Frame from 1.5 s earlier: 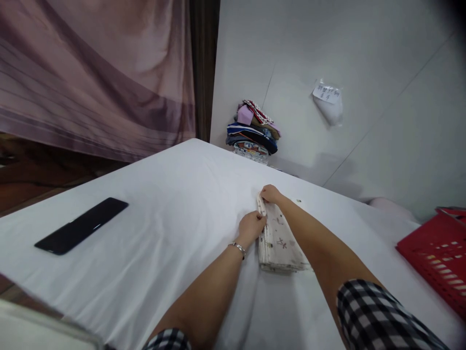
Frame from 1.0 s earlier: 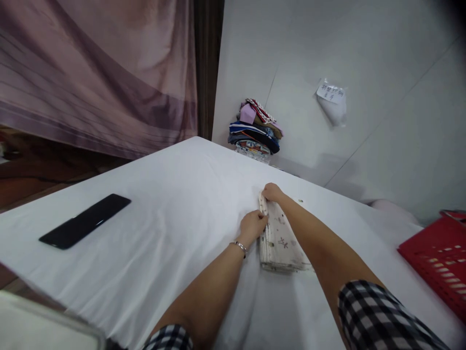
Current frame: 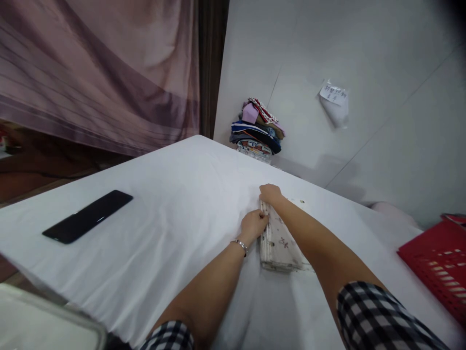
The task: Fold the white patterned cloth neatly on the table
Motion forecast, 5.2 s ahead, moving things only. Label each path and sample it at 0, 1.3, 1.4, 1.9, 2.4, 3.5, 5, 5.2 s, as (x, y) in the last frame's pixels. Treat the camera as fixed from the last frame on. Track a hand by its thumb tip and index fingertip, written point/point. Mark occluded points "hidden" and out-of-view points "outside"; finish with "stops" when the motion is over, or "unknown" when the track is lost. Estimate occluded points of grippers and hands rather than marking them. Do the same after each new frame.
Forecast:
right hand: (263, 195)/(262, 193) (265, 196)/(261, 194) (265, 196)/(262, 193) (266, 193)/(263, 191) (266, 192)/(264, 191) (270, 187)/(266, 189) (264, 200)/(260, 196) (269, 207)/(265, 202)

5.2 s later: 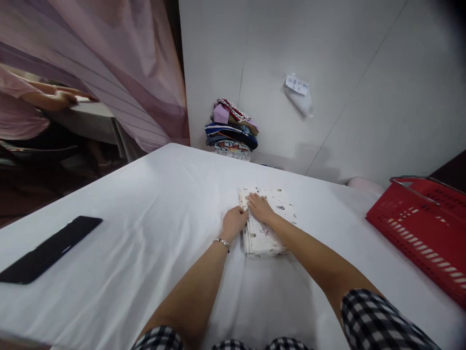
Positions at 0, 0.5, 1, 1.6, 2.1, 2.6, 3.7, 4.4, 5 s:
white patterned cloth: (269, 219) (269, 219) (269, 219) (270, 220) (266, 220) (270, 219) (313, 242) (321, 238) (322, 238)
left hand: (245, 213)/(245, 216) (244, 212)/(244, 216) (244, 213)/(244, 216) (243, 214)/(243, 212) (243, 214)/(245, 209) (243, 214)/(243, 210) (271, 226)/(269, 226) (284, 208)/(280, 208) (279, 211)/(274, 210)
right hand: (248, 202)/(245, 198) (248, 208)/(242, 200) (246, 198)/(246, 200) (246, 199)/(243, 200) (265, 205)/(263, 197) (281, 202)/(282, 196) (321, 233)/(317, 225) (325, 290)/(318, 268) (327, 290)/(316, 270)

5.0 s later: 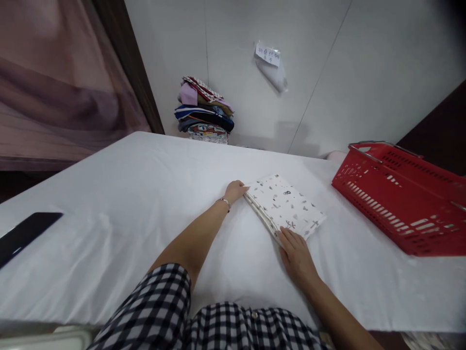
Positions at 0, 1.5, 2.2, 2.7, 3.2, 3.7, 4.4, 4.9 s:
left hand: (249, 188)/(245, 188) (251, 201)/(256, 203) (255, 202)/(257, 205) (256, 200)/(256, 205) (253, 201)/(258, 204) (257, 202)/(258, 206) stops
right hand: (284, 247)/(276, 232) (274, 222)/(273, 226) (277, 219)/(275, 223) (276, 221)/(271, 220) (275, 225)/(270, 222) (274, 223)/(271, 221) (274, 224)/(270, 224) (274, 225)/(269, 217)

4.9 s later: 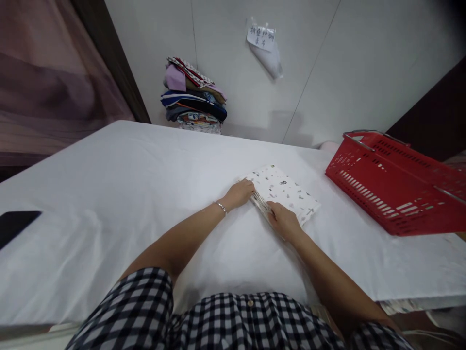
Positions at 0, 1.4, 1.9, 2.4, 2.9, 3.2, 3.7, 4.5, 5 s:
left hand: (254, 192)/(253, 196) (254, 191)/(252, 195) (257, 201)/(256, 205) (253, 200)/(254, 202) (250, 196)/(250, 196) (249, 196)/(250, 196) (244, 193)/(246, 190) (239, 184)/(242, 185) (237, 180)/(238, 181)

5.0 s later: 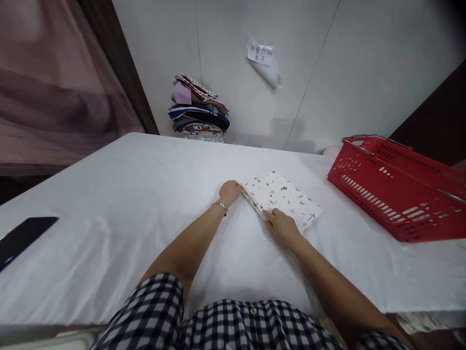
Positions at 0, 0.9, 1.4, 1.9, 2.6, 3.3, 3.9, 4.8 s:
white patterned cloth: (280, 202) (283, 202) (283, 204) (278, 204) (248, 199) (237, 209) (237, 210) (241, 207)
left hand: (239, 186)/(240, 187) (257, 194)/(259, 187) (253, 190)/(255, 185) (253, 180)/(248, 180) (217, 193)/(210, 201) (226, 206)/(219, 192) (228, 206)/(220, 195) (226, 189)/(218, 181)
right hand: (268, 221)/(263, 215) (278, 249)/(269, 238) (279, 254)/(270, 245) (313, 230)/(312, 225) (283, 212)/(284, 205) (246, 199)/(250, 186) (248, 200)/(252, 189) (254, 190)/(256, 183)

